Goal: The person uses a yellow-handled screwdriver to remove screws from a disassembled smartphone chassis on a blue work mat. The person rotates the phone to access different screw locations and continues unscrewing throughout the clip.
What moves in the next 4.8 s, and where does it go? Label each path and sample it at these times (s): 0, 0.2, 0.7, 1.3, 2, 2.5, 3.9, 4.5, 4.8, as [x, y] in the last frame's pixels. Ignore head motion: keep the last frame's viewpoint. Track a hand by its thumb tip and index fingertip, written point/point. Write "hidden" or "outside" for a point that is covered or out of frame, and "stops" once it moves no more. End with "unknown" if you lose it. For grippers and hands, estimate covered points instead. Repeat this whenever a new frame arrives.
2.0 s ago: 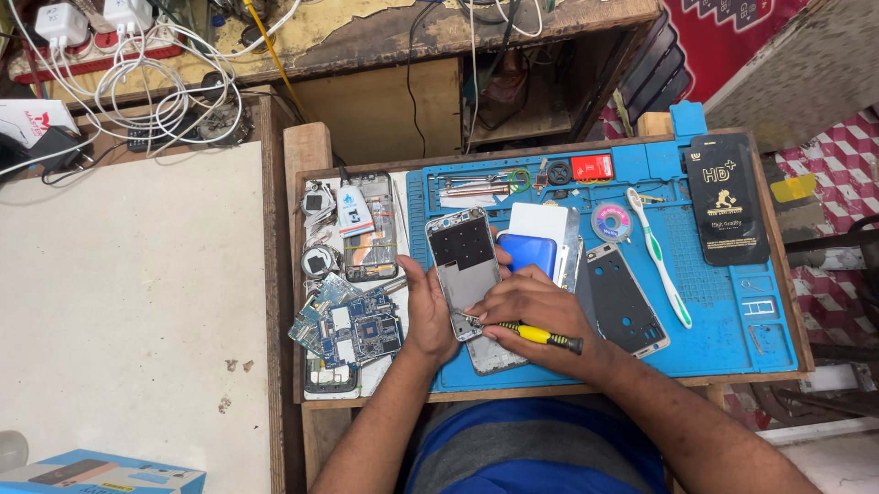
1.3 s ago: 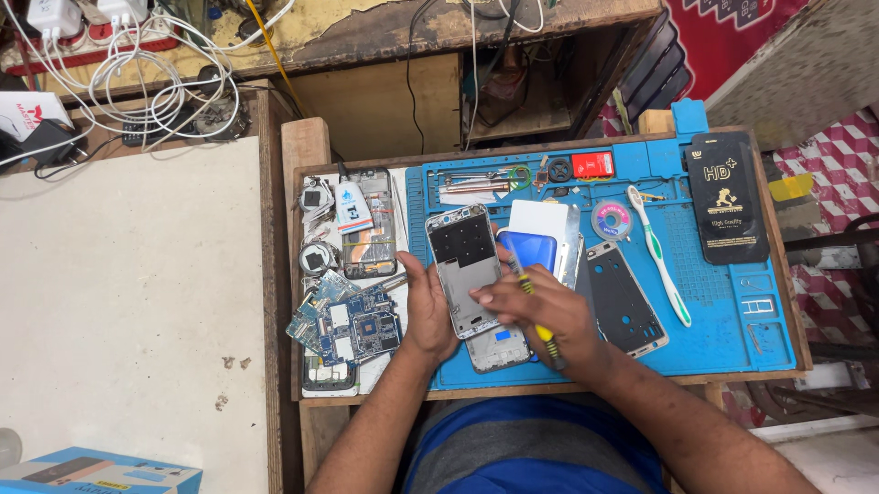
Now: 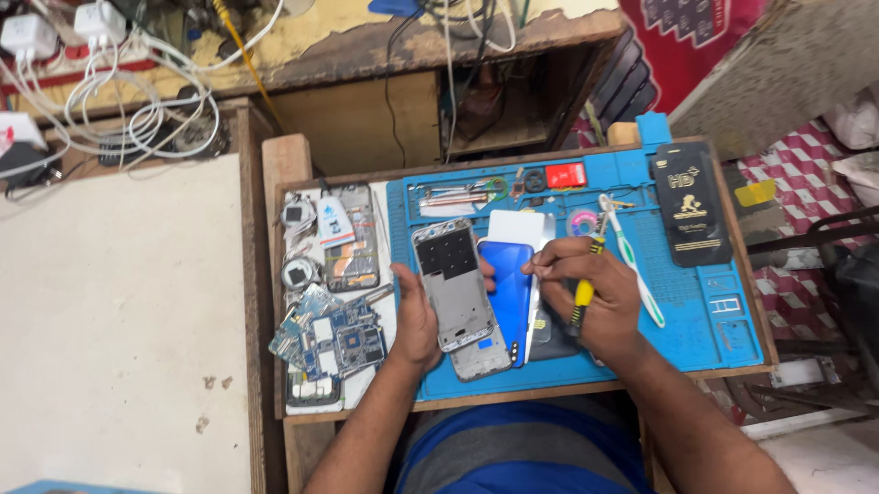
yellow-handled screwdriver: [584, 290] [592, 271] [587, 270] [856, 207] [718, 253] [574, 308] [569, 318] [555, 330] [543, 336]
left hand: [392, 264]/[479, 254] [401, 262]/[479, 251] [407, 260]/[486, 263] [410, 258]/[477, 248] [393, 262]/[446, 240] [391, 259]/[443, 243] [408, 259]/[484, 257] [399, 261]/[483, 261] [401, 257]/[474, 242]
right hand: [538, 279]/[549, 277] [546, 262]/[557, 253] [550, 258]/[544, 244] [831, 165]/[870, 148] [690, 227]/[684, 218] [535, 299]/[540, 271] [531, 294]/[524, 301] [516, 307]/[521, 319] [505, 310]/[511, 316]

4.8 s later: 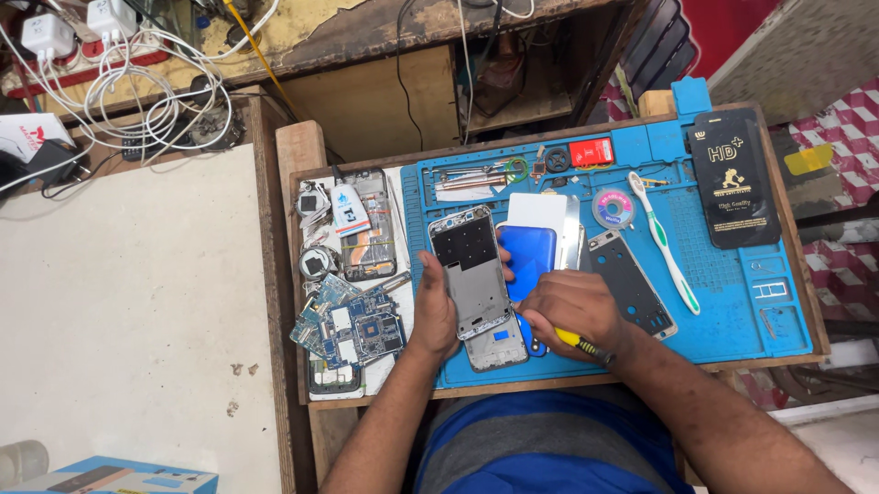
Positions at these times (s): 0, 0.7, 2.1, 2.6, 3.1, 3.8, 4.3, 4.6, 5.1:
yellow-handled screwdriver: [567, 336] [577, 326] [581, 306] [588, 253] [592, 249] [599, 241] [602, 242] [596, 252] [589, 223]
left hand: [417, 254]/[494, 235] [421, 252]/[497, 239] [485, 269]/[505, 255] stops
right hand: [527, 308]/[533, 314] [534, 299]/[540, 312] [527, 304]/[537, 289] [545, 285]/[588, 207] [566, 246]/[596, 182] [621, 207]/[588, 185] [646, 215]/[611, 205] [623, 238]/[620, 207] [576, 235]/[615, 176]

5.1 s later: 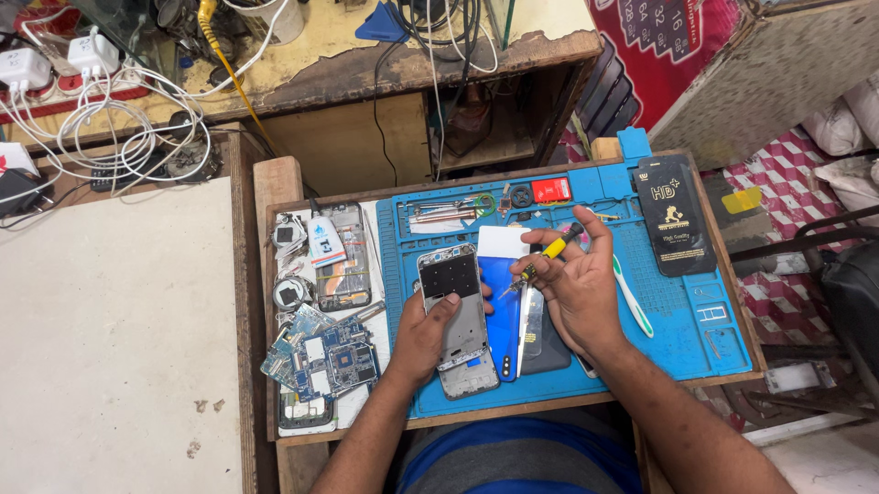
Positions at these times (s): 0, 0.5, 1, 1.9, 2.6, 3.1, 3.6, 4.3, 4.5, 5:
silver and black phone chassis: [452, 305] [454, 304] [459, 303] [477, 286] [466, 280] [465, 277] [461, 275] [467, 279] [473, 280] [474, 279]
yellow-handled screwdriver: [552, 250] [553, 245] [542, 266] [565, 259] [542, 282] [542, 288] [533, 291] [543, 289] [554, 288] [557, 285]
left hand: [457, 292]/[477, 282] [458, 291]/[480, 283] [456, 285]/[465, 268] [471, 320]/[485, 275] [472, 297]/[474, 283] [473, 295]/[475, 284] [464, 286]/[477, 276] [464, 288]/[476, 281] [469, 294]/[483, 289] [472, 294]/[486, 290]
right hand: [541, 261]/[573, 208] [543, 259]/[566, 204] [531, 280]/[563, 227] [548, 270]/[596, 226] [518, 293]/[558, 266] [524, 293]/[566, 274] [519, 299]/[552, 269] [529, 295]/[568, 272] [538, 290]/[585, 272] [541, 289]/[588, 271]

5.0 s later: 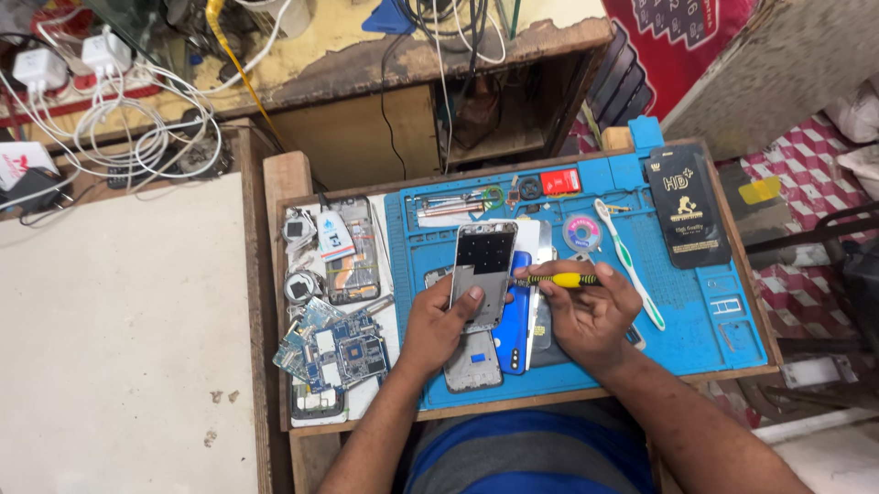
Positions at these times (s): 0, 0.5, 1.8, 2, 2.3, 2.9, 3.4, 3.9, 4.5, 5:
yellow-handled screwdriver: [564, 280] [564, 280] [572, 277] [575, 274] [577, 268] [573, 260] [562, 257] [563, 254] [550, 276] [534, 315]
left hand: [480, 289]/[494, 285] [480, 291]/[495, 285] [482, 303]/[498, 293] [483, 311]/[501, 293] [486, 320]/[505, 309] [483, 292]/[492, 283] [481, 287]/[492, 284] [483, 288]/[493, 282] [477, 286]/[491, 276] [470, 284]/[486, 281]
right hand: [548, 283]/[596, 265] [547, 287]/[591, 261] [553, 283]/[603, 253] [557, 280]/[606, 248] [559, 277]/[607, 245] [552, 272]/[599, 233] [543, 270]/[584, 226] [542, 267]/[579, 221] [536, 288]/[574, 244] [521, 317]/[554, 298]

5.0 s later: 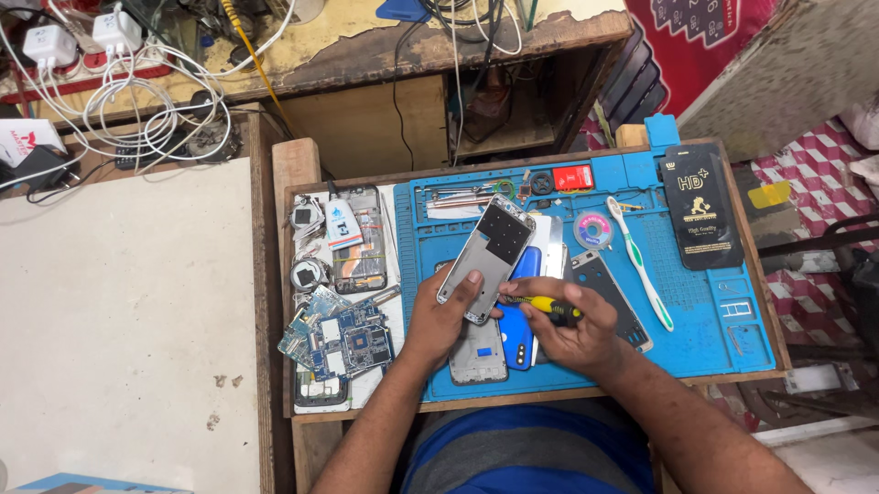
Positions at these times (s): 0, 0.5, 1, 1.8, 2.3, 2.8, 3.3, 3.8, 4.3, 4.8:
silver and black phone chassis: [488, 259] [484, 257] [484, 257] [500, 269] [510, 275] [513, 279] [511, 276] [510, 280] [511, 277] [504, 268]
yellow-handled screwdriver: [543, 303] [537, 299] [554, 270] [565, 262] [555, 273] [554, 281] [552, 279] [569, 258] [555, 270] [555, 268]
left hand: [477, 272]/[493, 270] [472, 271]/[490, 268] [481, 274]/[485, 256] [492, 291]/[509, 278] [512, 310]/[509, 290] [511, 308]/[507, 297] [508, 307]/[503, 297] [512, 312]/[507, 296] [513, 309]/[508, 292] [507, 302]/[501, 286]
right hand: [528, 305]/[565, 287] [521, 309]/[550, 285] [538, 281]/[582, 237] [557, 274]/[592, 228] [547, 285]/[580, 240] [546, 291]/[574, 260] [545, 289]/[573, 258] [558, 269]/[592, 225] [547, 281]/[571, 236] [546, 279]/[568, 240]

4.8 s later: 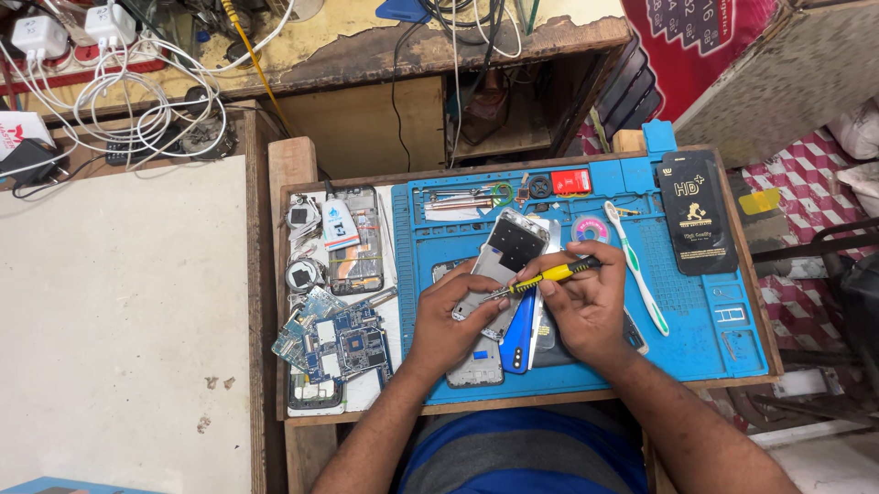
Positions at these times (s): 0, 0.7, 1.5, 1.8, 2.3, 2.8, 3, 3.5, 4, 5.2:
yellow-handled screwdriver: [555, 273] [554, 271] [560, 263] [557, 263] [557, 266] [570, 263] [567, 262] [566, 265] [564, 267] [556, 272]
right hand: [546, 284]/[568, 245] [546, 280]/[569, 244] [555, 270]/[572, 235] [551, 272]/[568, 237] [548, 273]/[568, 240] [558, 266]/[586, 232] [557, 265]/[580, 231] [553, 272]/[578, 229] [551, 271]/[574, 241] [543, 274]/[564, 257]

